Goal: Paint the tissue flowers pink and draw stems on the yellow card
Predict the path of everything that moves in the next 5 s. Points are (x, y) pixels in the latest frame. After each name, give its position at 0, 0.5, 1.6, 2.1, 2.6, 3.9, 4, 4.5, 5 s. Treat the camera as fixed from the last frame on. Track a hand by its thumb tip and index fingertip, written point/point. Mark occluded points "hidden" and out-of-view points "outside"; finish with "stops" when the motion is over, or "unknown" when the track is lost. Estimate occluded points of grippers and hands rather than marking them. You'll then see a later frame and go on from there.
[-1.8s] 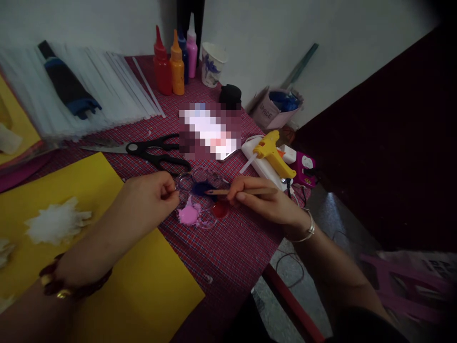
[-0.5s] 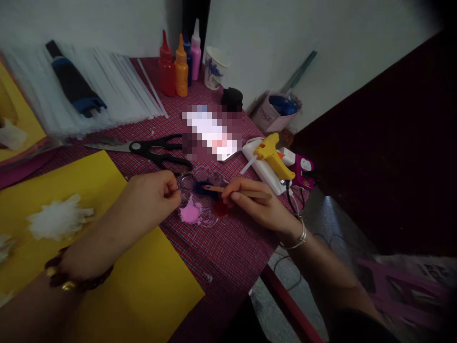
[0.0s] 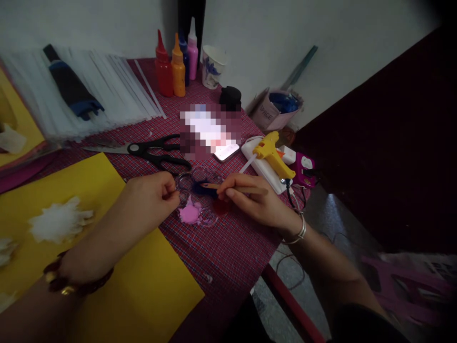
wooden paintbrush: (234, 189) (246, 186) (242, 184) (242, 179) (237, 182) (234, 184) (244, 181) (239, 182) (243, 179)
right hand: (225, 191)/(220, 199) (232, 186)/(228, 198) (232, 182)/(225, 190) (229, 181)/(223, 189) (228, 181)/(221, 189) (229, 190)/(224, 197) (233, 183)/(228, 193) (228, 186)/(222, 192) (230, 180)/(226, 192)

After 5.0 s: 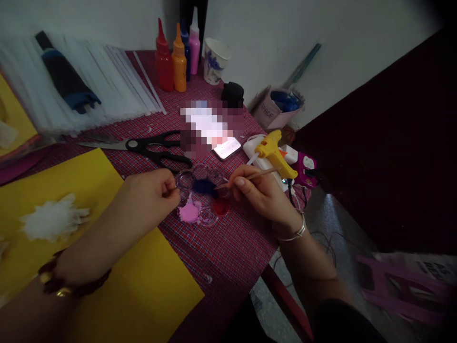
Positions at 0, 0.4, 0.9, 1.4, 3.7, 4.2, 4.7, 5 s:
wooden paintbrush: (246, 178) (235, 184) (250, 179) (245, 176) (261, 187) (262, 175) (254, 175) (247, 174)
right hand: (232, 179)/(227, 192) (227, 184)/(221, 191) (235, 179)/(229, 190) (241, 169)/(233, 183) (259, 180)/(251, 192) (247, 174)/(246, 176) (244, 170)/(242, 184) (236, 176)/(239, 178)

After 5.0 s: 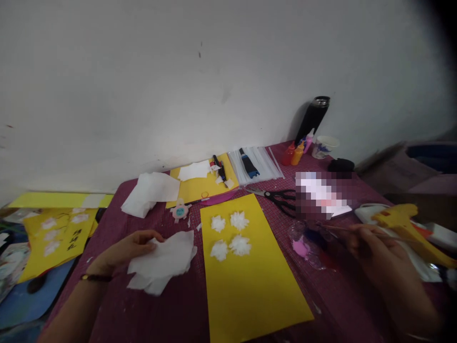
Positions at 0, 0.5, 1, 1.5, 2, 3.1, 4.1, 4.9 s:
wooden paintbrush: (364, 232) (359, 234) (359, 233) (363, 234) (362, 234) hidden (362, 241) (355, 235)
paper flower with blue center: (180, 212) (180, 212) (180, 212) (180, 212) (180, 212) (180, 212) (175, 213) (209, 195)
small white paper scrap: (214, 168) (214, 168) (212, 180) (228, 184) hidden hidden hidden hidden
left hand: (158, 248)/(160, 244) (218, 178)/(211, 159) (218, 177)/(217, 178) (235, 186)/(231, 183) (223, 187)/(219, 189) (157, 216)/(158, 219) (171, 199)/(174, 201) (198, 182)/(202, 182)
right hand: (352, 229)/(355, 232) (351, 229)/(345, 233) stops

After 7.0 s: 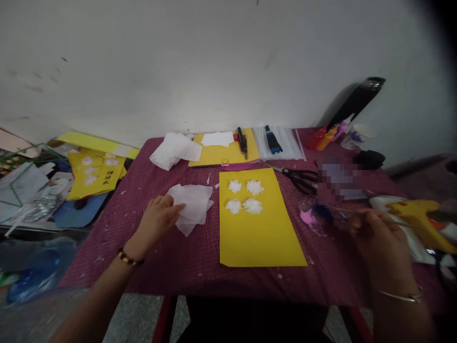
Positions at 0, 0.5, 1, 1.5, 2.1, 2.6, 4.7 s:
wooden paintbrush: (366, 217) (365, 214) (389, 221) (373, 214) (304, 205) (301, 215) (350, 225)
single white tissue piece: hidden (189, 176) (222, 179) (258, 183) (268, 198) (261, 189) (252, 191)
left hand: (178, 213)/(185, 206) (177, 185)/(181, 178) unknown
right hand: (360, 215)/(360, 214) (364, 213)/(362, 213) (388, 211)/(367, 213) (379, 210)/(359, 206) (309, 200)/(295, 199) (304, 211)/(291, 207) (355, 218)/(338, 221)

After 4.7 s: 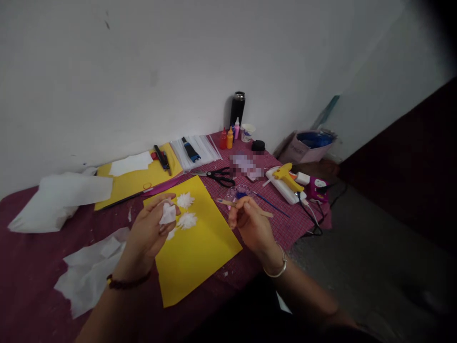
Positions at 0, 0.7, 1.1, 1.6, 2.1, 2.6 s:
wooden paintbrush: (244, 208) (227, 213) (232, 216) (216, 236) (180, 239) (169, 294)
single white tissue piece: (168, 213) (194, 211) (208, 207) (199, 217) (151, 244) hidden
left hand: (177, 203)/(176, 196) (196, 218)/(193, 202) (213, 207)/(208, 201) (201, 208)/(191, 200) (134, 219)/(149, 237) (89, 228)/(95, 243)
right hand: (244, 201)/(239, 208) (233, 212)/(217, 214) (231, 213)/(220, 215) (213, 236)/(203, 244) (186, 254)/(167, 244) (169, 297)/(141, 293)

